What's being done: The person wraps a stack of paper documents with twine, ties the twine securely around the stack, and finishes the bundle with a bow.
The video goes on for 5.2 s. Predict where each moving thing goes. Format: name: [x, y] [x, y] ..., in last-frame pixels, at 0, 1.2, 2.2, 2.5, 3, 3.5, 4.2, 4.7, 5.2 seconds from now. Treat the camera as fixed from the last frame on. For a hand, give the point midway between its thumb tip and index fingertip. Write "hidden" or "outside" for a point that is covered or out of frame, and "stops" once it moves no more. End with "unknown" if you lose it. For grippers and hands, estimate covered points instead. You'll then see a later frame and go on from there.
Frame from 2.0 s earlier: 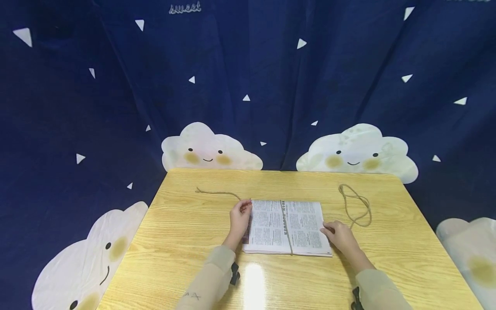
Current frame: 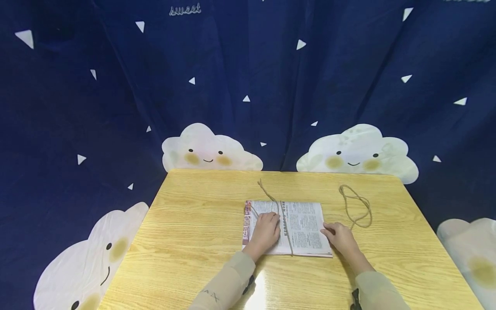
left hand: [281, 220] [282, 214] [296, 225] [295, 222] [260, 213] [261, 218] [267, 223] stops

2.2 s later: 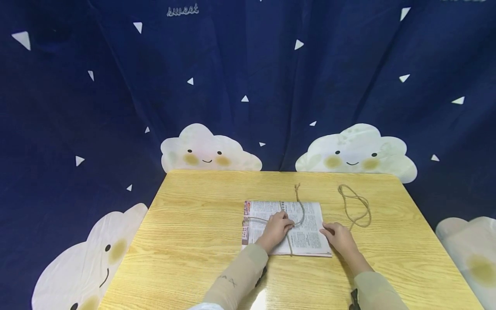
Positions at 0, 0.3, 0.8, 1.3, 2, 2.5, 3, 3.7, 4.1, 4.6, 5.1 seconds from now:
left hand: [295, 225] [295, 222] [260, 213] [260, 218] [266, 223] [263, 225] [263, 225] [263, 225] [264, 224] [263, 224] [259, 225]
right hand: [324, 228] [324, 228] [324, 228] [324, 227] [324, 228] [327, 227] [327, 224] [294, 218] [291, 217] [322, 216] [326, 225]

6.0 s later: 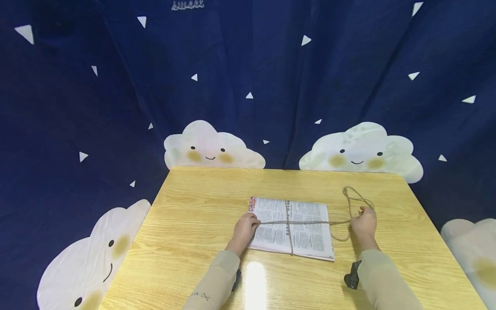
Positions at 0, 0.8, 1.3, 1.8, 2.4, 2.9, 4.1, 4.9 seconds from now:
right hand: [361, 215] [366, 223] [386, 225] [380, 200] [329, 193] [304, 194] [285, 196] [282, 214]

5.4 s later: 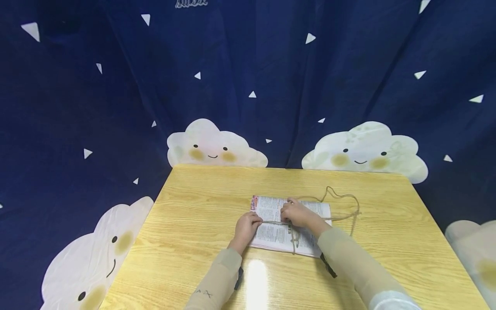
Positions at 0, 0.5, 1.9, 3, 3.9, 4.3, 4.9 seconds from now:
left hand: [264, 222] [264, 221] [265, 221] [280, 226] [288, 240] [280, 244] [266, 244]
right hand: [287, 221] [297, 217] [298, 240] [339, 212] [338, 221] [343, 217] [345, 218]

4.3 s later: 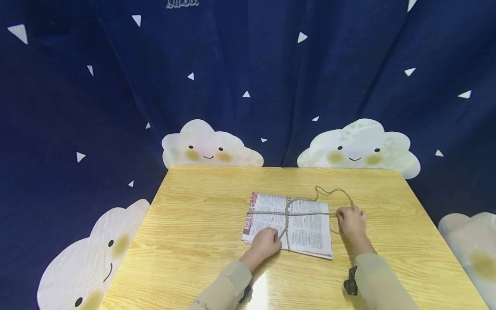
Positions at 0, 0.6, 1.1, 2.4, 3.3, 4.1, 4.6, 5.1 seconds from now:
stack of printed papers: [288, 224] [288, 224] [287, 224] [287, 224] [285, 223] [282, 220] [276, 213] [274, 212]
brown twine: [288, 214] [287, 213] [287, 214] [287, 214] [286, 211] [285, 211] [280, 207] [279, 207]
left hand: [277, 242] [263, 243] [256, 236] [282, 241] [279, 240] [270, 231] [258, 215] [252, 210]
right hand: [339, 214] [341, 215] [339, 215] [340, 216] [334, 211] [328, 220] [314, 234] [313, 234]

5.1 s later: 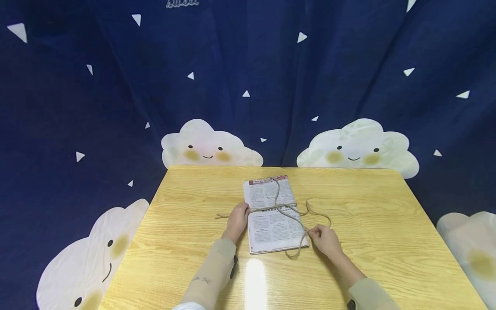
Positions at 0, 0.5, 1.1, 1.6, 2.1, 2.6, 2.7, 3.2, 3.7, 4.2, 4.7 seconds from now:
brown twine: [279, 207] [288, 205] stops
left hand: [251, 210] [236, 210] [224, 214] [239, 213] [249, 213] [250, 212] [250, 211] [244, 207] [235, 206] [228, 206] [230, 204]
right hand: [313, 234] [330, 220] [338, 219] [332, 219] [323, 218] [319, 216] [318, 213] [317, 212] [312, 212] [315, 213] [315, 215]

